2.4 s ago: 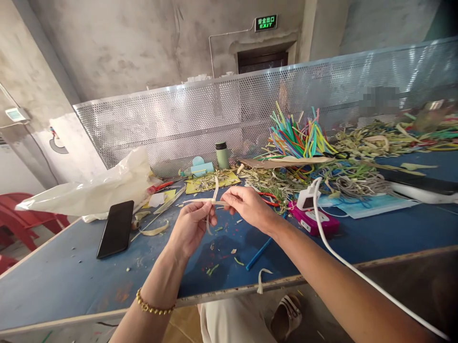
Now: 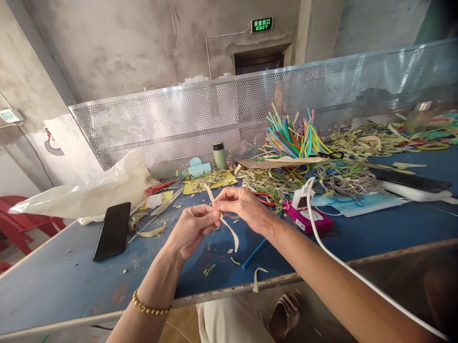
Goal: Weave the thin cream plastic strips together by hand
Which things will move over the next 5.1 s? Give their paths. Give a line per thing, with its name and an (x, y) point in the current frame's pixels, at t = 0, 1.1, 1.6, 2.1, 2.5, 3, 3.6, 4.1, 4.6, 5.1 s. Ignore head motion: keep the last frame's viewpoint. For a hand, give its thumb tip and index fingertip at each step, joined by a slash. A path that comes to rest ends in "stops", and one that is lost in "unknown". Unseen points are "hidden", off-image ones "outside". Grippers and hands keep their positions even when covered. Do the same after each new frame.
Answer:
interwoven thin cream plastic strips: (218, 212) (214, 211) (216, 210) (215, 212) (216, 209) (215, 213) (212, 205) (211, 206) (211, 204) (213, 202)
left hand: (222, 213)/(220, 218) (220, 210)/(215, 214) (221, 211)/(218, 215) (222, 214)/(218, 218) (220, 209)/(220, 217) (222, 217)/(221, 215) (217, 204)/(213, 208) (213, 203)/(212, 206) (212, 203)/(209, 206) (215, 205)/(213, 202)
right hand: (213, 206)/(217, 207) (216, 209)/(223, 214) (220, 207)/(225, 212) (218, 206)/(222, 213) (215, 205)/(221, 211) (209, 206)/(209, 215) (216, 206)/(219, 212) (218, 204)/(220, 209) (220, 197)/(221, 201) (216, 209)/(221, 214)

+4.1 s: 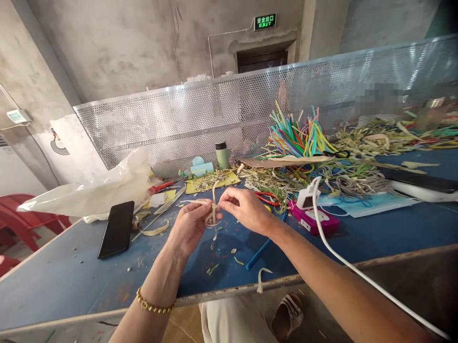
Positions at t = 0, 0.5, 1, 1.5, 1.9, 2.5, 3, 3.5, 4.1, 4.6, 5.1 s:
interwoven thin cream plastic strips: (214, 206) (214, 204) (216, 201) (215, 203) (213, 202) (212, 202) (218, 209) (221, 213) (215, 204) stops
left hand: (216, 203)/(214, 205) (215, 203)/(212, 206) (218, 205)/(216, 201) (218, 206)/(215, 202) (218, 205)/(213, 201) (215, 204)/(214, 203) (223, 216)/(223, 216) (228, 217)/(226, 215) (221, 208)/(219, 211) stops
right hand: (221, 204)/(223, 209) (223, 197)/(224, 201) (219, 209)/(224, 213) (219, 208)/(224, 214) (216, 209)/(223, 217) (212, 211)/(220, 226) (218, 206)/(220, 210) (217, 205)/(219, 208) (224, 191)/(225, 198) (219, 206)/(226, 213) (217, 202)/(220, 210)

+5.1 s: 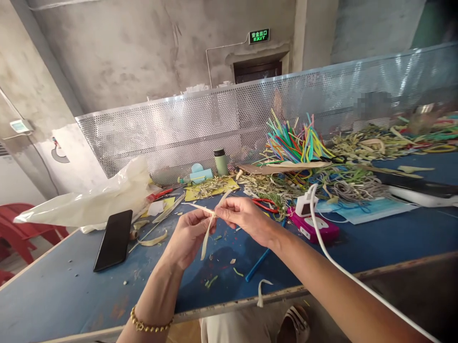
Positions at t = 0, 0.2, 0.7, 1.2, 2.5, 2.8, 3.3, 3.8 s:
interwoven thin cream plastic strips: (213, 213) (216, 213) (214, 211) (213, 212) (213, 211) (210, 214) (216, 213) (222, 225)
left hand: (219, 219)/(217, 220) (224, 222)/(221, 217) (220, 214)/(215, 216) (220, 216)/(216, 217) (215, 212)/(214, 215) (213, 211)/(212, 214) (220, 216)/(218, 220) (224, 227)/(225, 231)
right hand: (215, 211)/(219, 219) (216, 209)/(221, 215) (216, 206)/(219, 215) (218, 205)/(222, 212) (218, 213)/(219, 222) (215, 218)/(215, 228) (229, 200)/(217, 201) (217, 218)/(216, 222)

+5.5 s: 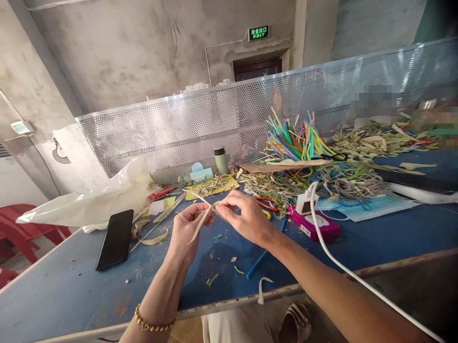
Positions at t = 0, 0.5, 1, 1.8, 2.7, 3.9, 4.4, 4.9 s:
interwoven thin cream plastic strips: (212, 207) (212, 207) (212, 208) (210, 206) (216, 213) (210, 207) (213, 209) (222, 221)
left hand: (215, 209)/(213, 211) (214, 209)/(214, 214) (214, 210)/(215, 214) (211, 209)/(213, 213) (219, 216)/(220, 223) (211, 209)/(211, 210) (215, 212)/(215, 212) (231, 224)/(228, 229)

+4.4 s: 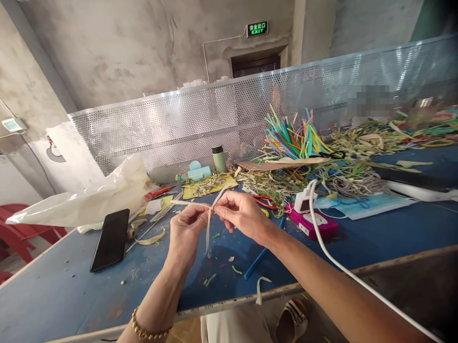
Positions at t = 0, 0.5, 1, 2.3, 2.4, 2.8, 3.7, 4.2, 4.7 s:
interwoven thin cream plastic strips: (211, 209) (220, 220) (221, 216) (222, 225) (223, 223) (222, 219) (222, 213) (222, 199) (216, 198)
left hand: (213, 211)/(213, 211) (229, 224)/(227, 229) (225, 221)/(224, 218) (227, 226)/(223, 230) (226, 224)/(223, 228) (224, 221)/(224, 221) (231, 219)/(230, 217) (226, 199)/(224, 205) (224, 203)/(218, 209)
right hand: (214, 209)/(218, 213) (216, 213)/(220, 218) (215, 205)/(225, 213) (215, 209)/(225, 217) (216, 208)/(225, 215) (217, 202)/(225, 214) (226, 211)/(229, 212) (223, 199)/(215, 198) (219, 199)/(220, 202)

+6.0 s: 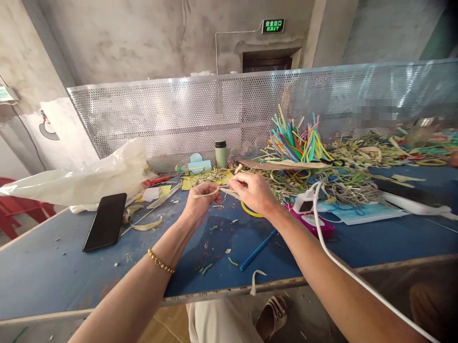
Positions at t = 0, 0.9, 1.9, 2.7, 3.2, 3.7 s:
interwoven thin cream plastic strips: (218, 190) (229, 193) (225, 190) (222, 188) (227, 192) (227, 194)
left hand: (223, 192)/(220, 191) (233, 196)/(229, 203) (230, 193)/(228, 199) (228, 192)/(226, 196) (231, 195)/(229, 202) (231, 195)/(228, 201)
right hand: (231, 181)/(233, 191) (227, 186)/(234, 195) (230, 192)/(229, 196) (228, 188)/(231, 196) (227, 193)/(230, 198) (227, 192)/(230, 196)

